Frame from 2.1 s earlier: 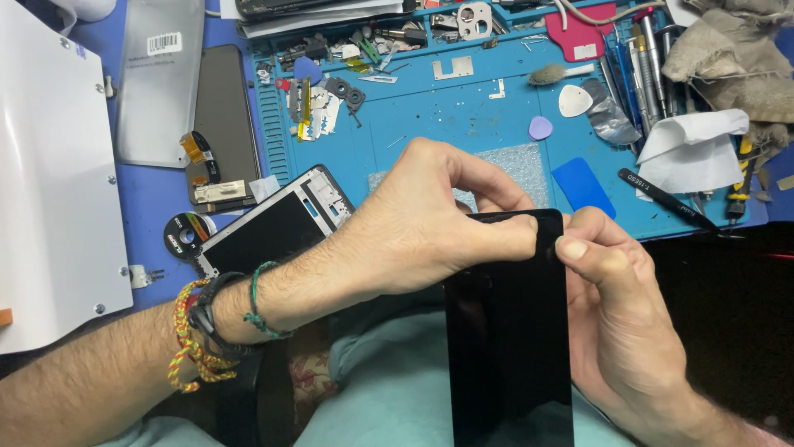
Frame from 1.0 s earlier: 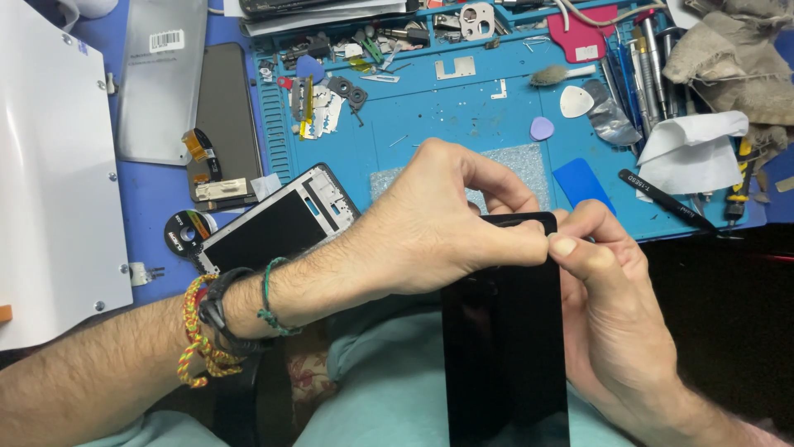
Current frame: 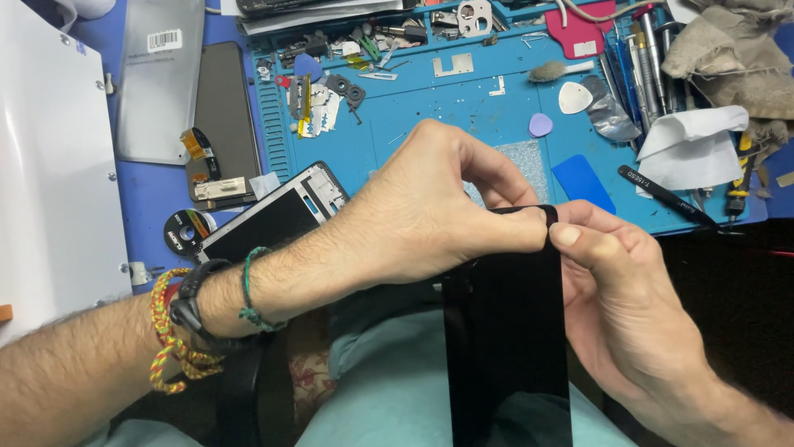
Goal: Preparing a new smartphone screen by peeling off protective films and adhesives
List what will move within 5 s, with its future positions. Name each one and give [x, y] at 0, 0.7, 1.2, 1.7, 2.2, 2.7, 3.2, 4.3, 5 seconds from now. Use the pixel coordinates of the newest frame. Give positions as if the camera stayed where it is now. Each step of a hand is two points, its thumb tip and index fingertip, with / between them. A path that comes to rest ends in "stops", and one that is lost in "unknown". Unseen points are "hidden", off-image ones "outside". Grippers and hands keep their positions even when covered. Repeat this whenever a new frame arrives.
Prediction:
black smartphone screen panel: [506, 338] [502, 343] [497, 345] [479, 346] [481, 350] [486, 350] [486, 351] [500, 357] [512, 358]
left hand: [544, 220]/[534, 237] [545, 226]/[531, 242] [547, 229]/[541, 242] [531, 226]/[531, 241] [529, 237]/[522, 257] [531, 229]/[533, 245] [539, 239]/[524, 264] [534, 224]/[535, 244] [537, 223]/[545, 246]
right hand: [554, 228]/[557, 234] [560, 228]/[560, 230] [564, 230]/[566, 234] [544, 262]/[536, 251] [540, 266]/[538, 263] [543, 265]/[544, 257] [546, 269]/[544, 258] [561, 237]/[551, 238] [568, 233]/[562, 230]

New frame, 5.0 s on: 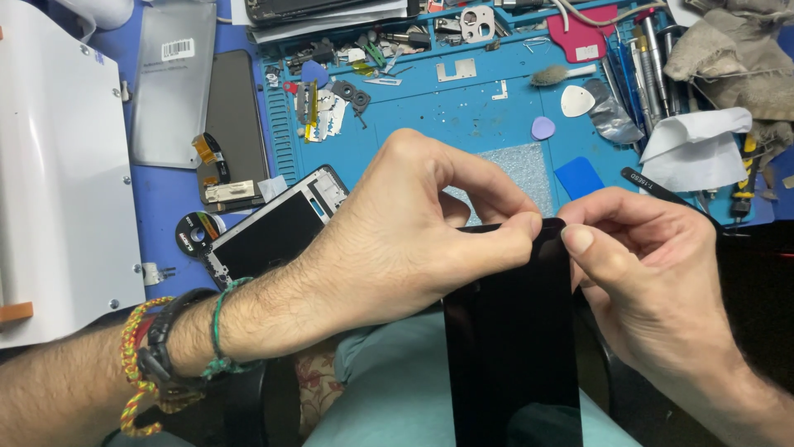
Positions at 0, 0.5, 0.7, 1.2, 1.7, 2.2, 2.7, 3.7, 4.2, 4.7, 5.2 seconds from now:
black smartphone screen panel: [512, 355] [516, 357] [513, 355] [512, 355] [513, 356] [513, 359] [511, 358] [493, 352] [488, 317] [477, 308] [462, 296]
left hand: [534, 221]/[544, 244] [544, 224]/[550, 244] [537, 224]/[547, 248] [539, 220]/[541, 247] [538, 226]/[548, 246] [534, 229]/[546, 249] [540, 228]/[544, 249] [510, 226]/[522, 233] [437, 162]/[427, 259] [479, 246]/[484, 260] [464, 231]/[465, 252]
right hand: [568, 233]/[563, 230] [572, 234]/[565, 234] [574, 236]/[564, 230] [564, 236]/[542, 244] [569, 236]/[554, 242] [570, 239]/[557, 241] [572, 241]/[556, 247] [545, 271]/[539, 271] [541, 246]/[547, 249] [543, 204]/[534, 200] [538, 206]/[541, 214]

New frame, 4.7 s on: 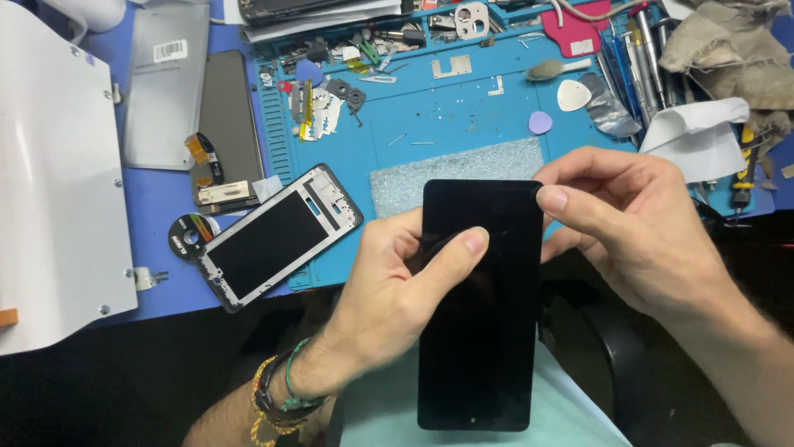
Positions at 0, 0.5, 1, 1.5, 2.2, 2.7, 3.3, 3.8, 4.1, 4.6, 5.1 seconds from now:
black smartphone screen panel: [479, 303] [463, 292] [457, 283] [457, 288] [453, 274] [450, 272] [454, 278] [458, 279] [457, 278] [454, 284] [449, 247]
left hand: [480, 238]/[484, 253] [464, 223]/[465, 245] [459, 210]/[454, 238] [462, 216]/[468, 232] [453, 200]/[455, 222] [449, 198]/[436, 229] [451, 207]/[439, 238] [456, 208]/[438, 238] [456, 210]/[443, 238] [450, 211]/[463, 216] [400, 162]/[415, 214]
right hand: [542, 195]/[534, 192] [538, 199]/[540, 207] [535, 187]/[532, 198] [529, 190]/[527, 203] [519, 188]/[513, 196] [524, 174]/[519, 177] [521, 182]/[521, 190] [522, 182]/[519, 189] [522, 182]/[520, 188] [526, 198]/[527, 188] [537, 162]/[530, 153]

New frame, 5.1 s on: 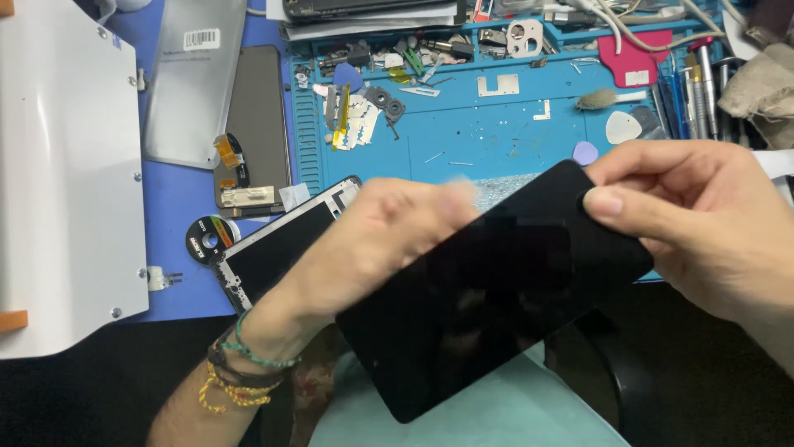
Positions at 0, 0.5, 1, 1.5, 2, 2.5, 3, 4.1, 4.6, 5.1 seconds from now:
black smartphone screen panel: [494, 288] [440, 166] [426, 201] [426, 203] [432, 212] [434, 214] [434, 213] [459, 149] [471, 145] [477, 151]
left hand: [463, 204]/[465, 254] [471, 234]/[487, 182] [499, 191]/[475, 127] [501, 194]/[481, 140] [503, 196]/[477, 145] [502, 198]/[479, 150] [501, 194]/[479, 151] [478, 133]/[507, 91] [384, 94]/[527, 84] [393, 103]/[536, 98]
right hand: [591, 205]/[583, 193] [574, 219]/[599, 214] [587, 198]/[571, 202] [576, 195]/[567, 200] [573, 182]/[560, 180] [571, 178]/[567, 180] [570, 175]/[566, 180] [535, 241]/[524, 241] [505, 247]/[495, 208] [480, 267]/[481, 261]

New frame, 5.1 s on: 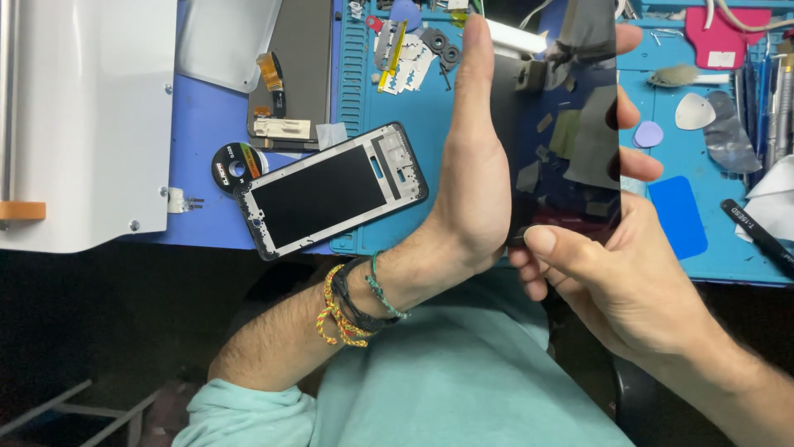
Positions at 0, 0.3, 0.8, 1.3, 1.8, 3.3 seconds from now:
black smartphone screen panel: [552, 99] [540, 95] [516, 86] [518, 90] [553, 107] [524, 81]
left hand: [473, 25]/[636, 41] [456, 23]/[614, 27] [417, 14]/[598, 23] [435, 15]/[613, 34] [459, 9]/[632, 46] [414, 25]/[598, 27]
right hand: [526, 232]/[524, 229] [528, 235]/[530, 238] [531, 230]/[528, 250] [518, 240]/[518, 269] [548, 243]/[553, 261] [533, 235]/[543, 278]

